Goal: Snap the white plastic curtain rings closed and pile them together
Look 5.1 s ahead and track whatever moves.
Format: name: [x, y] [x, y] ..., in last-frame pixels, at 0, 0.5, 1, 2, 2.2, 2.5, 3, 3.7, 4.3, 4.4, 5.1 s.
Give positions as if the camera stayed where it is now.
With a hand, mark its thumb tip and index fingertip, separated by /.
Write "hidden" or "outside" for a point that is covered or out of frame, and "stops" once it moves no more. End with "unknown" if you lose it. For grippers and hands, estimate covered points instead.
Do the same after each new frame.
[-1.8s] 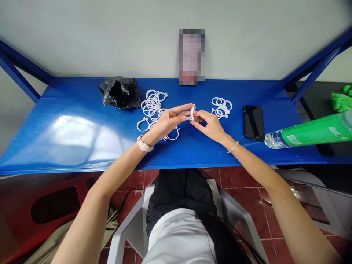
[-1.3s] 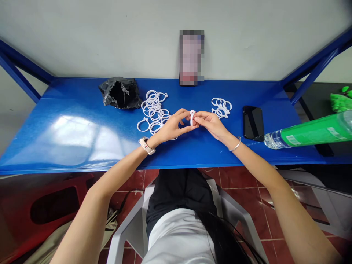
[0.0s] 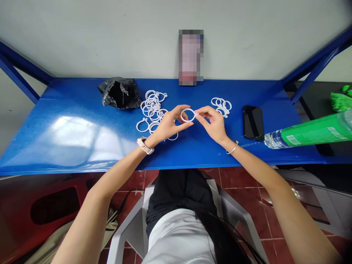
white plastic curtain ring: [188, 115] [187, 119] [187, 121] [187, 118] [188, 116] [189, 116] [190, 117] [201, 108] [217, 110] [216, 110] hidden
white plastic curtain ring: [172, 136] [172, 136] [172, 136] [172, 136] [172, 136] [172, 136] [172, 136] [172, 136] [172, 136] [172, 136] [181, 131]
left hand: [195, 125]/[192, 109] [196, 128]/[189, 115] [197, 131]/[187, 117] [196, 127]/[190, 113] [195, 126]/[192, 110] [195, 126]/[193, 109] [196, 127]/[193, 109] [179, 115]/[181, 113] [180, 120]/[175, 120] [181, 125]/[173, 124] [181, 125]/[180, 128]
right hand: [195, 115]/[194, 114] [195, 118]/[194, 118] [195, 119]/[195, 121] [195, 119]/[193, 117] [195, 117]/[195, 116] [196, 116]/[196, 117] [198, 116]/[197, 117] [206, 105]/[204, 107] [220, 103]/[221, 107] [221, 102]/[222, 106] [200, 117]/[196, 115]

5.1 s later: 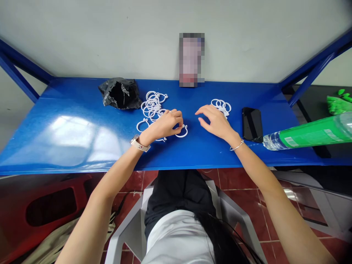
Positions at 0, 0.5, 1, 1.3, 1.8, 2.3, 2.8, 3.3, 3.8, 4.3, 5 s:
white plastic curtain ring: [181, 131] [187, 123] [190, 112] [191, 113] [189, 115] stops
left hand: [181, 126]/[180, 128] [194, 121]/[191, 127] [191, 116]/[191, 118] [194, 125]/[195, 105] [195, 127]/[194, 108] [196, 128]/[192, 111] [194, 125]/[194, 108] [194, 125]/[194, 107] [195, 126]/[193, 109] [196, 128]/[192, 112] [194, 125]/[192, 109]
right hand: [200, 118]/[195, 116] [192, 124]/[191, 121] [196, 117]/[195, 112] stops

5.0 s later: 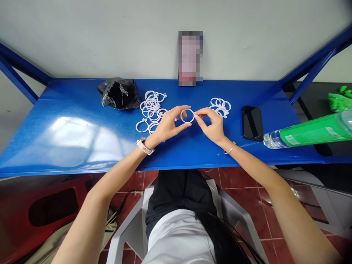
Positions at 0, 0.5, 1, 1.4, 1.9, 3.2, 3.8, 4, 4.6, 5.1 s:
white plastic curtain ring: [187, 115] [196, 110] [213, 120] stops
white plastic curtain ring: hidden [172, 120] [172, 119] [174, 117] [188, 121] [186, 117] stops
left hand: [194, 125]/[191, 108] [178, 120]/[178, 115] [173, 119]/[175, 119] [173, 117]/[178, 118] [187, 123]/[191, 121] [191, 123]/[186, 111] [191, 123]/[186, 112] [191, 123]/[187, 112] [190, 122]/[187, 112] [191, 123]/[189, 108]
right hand: [196, 116]/[194, 116] [201, 110]/[199, 112] [212, 107]/[211, 109] [208, 109]/[205, 111] [187, 123]/[189, 125] [195, 116]/[193, 115] [194, 117]/[195, 118] [195, 117]/[196, 119] [195, 117]/[193, 116] [196, 117]/[194, 116]

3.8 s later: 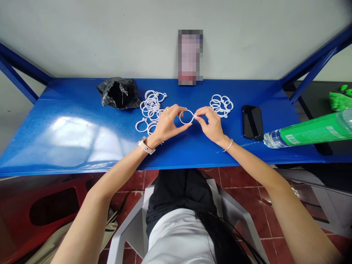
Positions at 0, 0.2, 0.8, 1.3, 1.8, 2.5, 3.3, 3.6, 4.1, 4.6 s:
white plastic curtain ring: [186, 117] [187, 117] [186, 116] [187, 116] [187, 117] [187, 115] [188, 116] [188, 119] [192, 111] [218, 106]
left hand: [191, 123]/[186, 112] [191, 123]/[187, 112] [190, 122]/[187, 111] [191, 123]/[189, 108] [192, 124]/[189, 111] [192, 122]/[190, 107] [193, 124]/[188, 112] [193, 125]/[187, 114] [183, 113]/[181, 103] [171, 107]/[170, 108]
right hand: [194, 116]/[195, 117] [195, 117]/[196, 119] [195, 116]/[193, 115] [196, 116]/[194, 116] [197, 116]/[194, 117] [197, 116]/[194, 114] [197, 117]/[195, 117] [196, 117]/[196, 120] [200, 111]/[199, 113] [218, 99]/[219, 102]

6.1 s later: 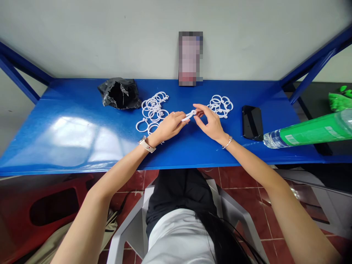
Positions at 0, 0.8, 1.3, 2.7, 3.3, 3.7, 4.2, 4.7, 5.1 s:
left hand: [189, 120]/[187, 125] [194, 125]/[191, 111] [194, 127]/[192, 113] [195, 128]/[194, 115] [193, 124]/[192, 108] [192, 123]/[191, 107] [192, 125]/[193, 111] stops
right hand: [194, 116]/[190, 107] [194, 118]/[190, 116] [195, 118]/[193, 118] [195, 118]/[194, 121] [195, 117]/[192, 116] [195, 117]/[192, 115] [192, 121]/[190, 120] [195, 119]/[191, 113] [193, 117]/[192, 111]

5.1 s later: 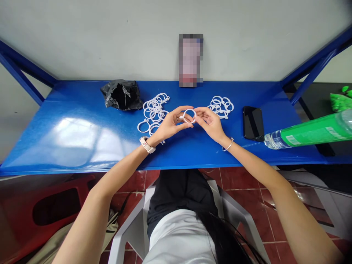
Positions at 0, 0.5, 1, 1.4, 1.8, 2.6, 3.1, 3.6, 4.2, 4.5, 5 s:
white plastic curtain ring: [190, 116] [194, 114] [211, 110] [211, 110] [211, 110] [211, 110] [211, 110] hidden hidden hidden hidden
white plastic curtain ring: hidden hidden hidden hidden [156, 105] [185, 124] [185, 122] [188, 116] stops
white plastic curtain ring: [162, 98] [162, 98] [162, 98] [162, 98] [167, 106] stops
left hand: [195, 126]/[194, 109] [192, 121]/[192, 107] [169, 109]/[169, 105] [170, 110]/[170, 107] [169, 111]/[174, 113] [187, 119]/[187, 117] [188, 117]/[186, 115] [194, 125]/[190, 109] [195, 127]/[188, 112] stops
right hand: [194, 117]/[193, 112] [199, 113]/[196, 108] [214, 108]/[211, 109] [213, 107]/[212, 111] [211, 106]/[209, 109] [190, 125]/[187, 119] [191, 122]/[188, 120] [196, 116]/[192, 115] stops

